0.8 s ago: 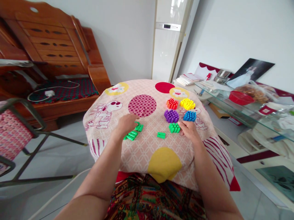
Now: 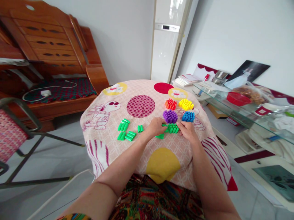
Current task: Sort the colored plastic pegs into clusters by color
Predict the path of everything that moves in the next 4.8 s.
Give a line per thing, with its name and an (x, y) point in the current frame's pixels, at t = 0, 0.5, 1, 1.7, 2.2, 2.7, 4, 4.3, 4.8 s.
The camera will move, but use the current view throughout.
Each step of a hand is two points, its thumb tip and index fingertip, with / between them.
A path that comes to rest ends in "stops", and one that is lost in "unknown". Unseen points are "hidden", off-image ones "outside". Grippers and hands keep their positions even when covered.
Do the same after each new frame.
green peg block: (123, 127) (123, 127) (134, 125) (153, 121) (175, 132) hidden hidden hidden hidden
green peg block: (130, 136) (130, 136) (130, 136) (130, 136) (130, 136) (130, 136) (162, 118) (171, 121) (171, 124)
left hand: (165, 127)/(167, 127) (165, 124)/(168, 129) (127, 124)/(125, 116) (151, 124)/(156, 117) (171, 133)/(178, 133) (173, 133)/(178, 136) (161, 119)/(164, 117) (168, 120)/(172, 119) (171, 121)/(174, 122)

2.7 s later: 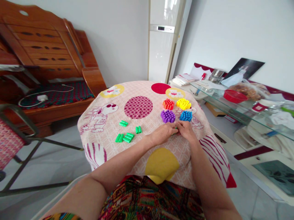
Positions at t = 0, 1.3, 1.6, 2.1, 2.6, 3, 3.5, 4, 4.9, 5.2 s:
green peg block: (129, 137) (160, 119) (169, 121) (169, 124) hidden hidden hidden hidden hidden hidden
green peg block: (138, 130) (138, 130) (138, 130) (138, 130) (138, 130) (145, 128) (163, 129) (163, 129) hidden hidden
green peg block: (158, 136) (158, 136) (158, 136) (158, 136) (158, 136) (158, 136) (158, 136) (159, 136) (166, 134) (165, 134)
left hand: (171, 133)/(177, 136) (158, 120)/(162, 118) (166, 120)/(170, 119) (168, 121)/(172, 122) (145, 122)/(145, 120) (145, 126)/(147, 126) (161, 128)/(165, 127) (156, 137)/(158, 135) (164, 133)/(168, 134) (156, 126)/(158, 124)

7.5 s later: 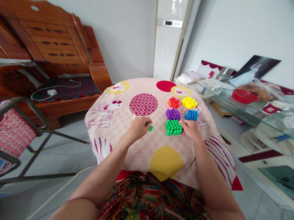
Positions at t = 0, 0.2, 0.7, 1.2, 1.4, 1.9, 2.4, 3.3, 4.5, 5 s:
green peg block: (150, 128) (162, 127) (166, 130) hidden hidden hidden hidden hidden hidden hidden
green peg cluster: (174, 127) (174, 127) (174, 127) (177, 127) (177, 131) (140, 116) (139, 115) (138, 124) (136, 119) (136, 119)
purple peg cluster: (173, 114) (173, 114) (173, 114) (173, 114) (172, 113) (146, 110) (147, 113) hidden hidden hidden
blue peg cluster: (192, 115) (192, 115) (192, 115) (192, 115) (191, 115) (150, 115) (151, 113) hidden hidden hidden
red peg cluster: (173, 103) (173, 103) (173, 103) (173, 103) (173, 103) (173, 103) (173, 103) (148, 113) hidden hidden
yellow peg cluster: (189, 103) (189, 103) (189, 103) (189, 103) (189, 103) (189, 103) (187, 104) (145, 108) (153, 115) (150, 112)
yellow peg block: hidden hidden hidden hidden hidden hidden hidden (182, 107) (179, 113) hidden
left hand: (149, 125)/(151, 125) (160, 124)/(162, 123) (164, 123)/(166, 125) (179, 131)/(181, 122) (179, 136)/(183, 128) (138, 100)/(136, 94) (135, 101)/(133, 101) (143, 96)/(146, 95) (137, 102)/(138, 104) (146, 107)/(147, 101)
right hand: (180, 122)/(183, 129) (180, 122)/(182, 129) (180, 122)/(183, 129) (198, 115)/(197, 115) (194, 112)/(198, 110) (150, 102)/(150, 98) (192, 98)/(193, 100) (149, 97)/(147, 94) (179, 108)/(179, 108) (152, 102)/(154, 99)

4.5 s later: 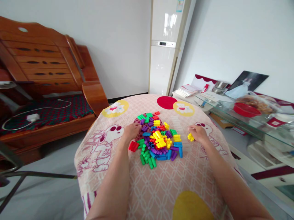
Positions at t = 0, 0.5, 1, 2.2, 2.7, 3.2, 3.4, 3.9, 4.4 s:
yellow peg cluster: (160, 139) (158, 138) (153, 136) stops
red peg block: hidden hidden hidden (163, 119) (163, 119) (166, 119) (167, 119) (199, 119) (198, 120)
left hand: (141, 126)/(141, 127) (153, 132)/(152, 123) (137, 125)/(140, 121) (150, 114)/(150, 109) (159, 119)/(158, 118) (193, 136)/(194, 135) (187, 149)/(184, 147) (166, 130)/(167, 124) (133, 120)/(133, 120)
right hand: (188, 128)/(188, 128) (160, 127)/(160, 121) (165, 150)/(159, 141) (173, 120)/(169, 119) (171, 122)/(168, 119) unknown

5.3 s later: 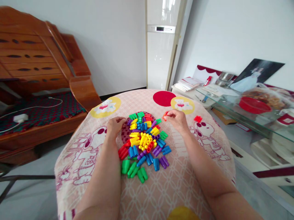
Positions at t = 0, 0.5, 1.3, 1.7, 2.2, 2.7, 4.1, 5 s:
red peg block: (165, 116) (179, 120) (191, 121) (198, 121) stops
red peg block: hidden hidden hidden (128, 144) (128, 144) (128, 144) (136, 142) (176, 123)
left hand: (127, 119)/(126, 120) (126, 119)/(126, 120) (126, 120)/(126, 120) (124, 119)/(125, 119) (118, 117)/(119, 116) (119, 117)/(119, 117) stops
right hand: (165, 117)/(166, 118) (182, 121)/(180, 121) unknown

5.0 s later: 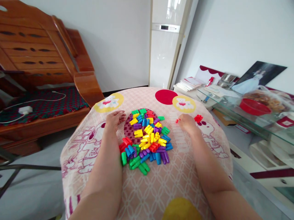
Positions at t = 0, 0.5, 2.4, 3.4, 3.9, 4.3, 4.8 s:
red peg block: (177, 121) (198, 122) stops
red peg block: (127, 142) (127, 142) (127, 142) (173, 114) (207, 118) (202, 120) (199, 122)
right hand: (181, 120)/(180, 121) (202, 120)/(201, 119) (132, 167)/(124, 168) (175, 114)/(175, 110) (207, 118)/(207, 115) (206, 118)/(204, 117) (159, 123)/(157, 123)

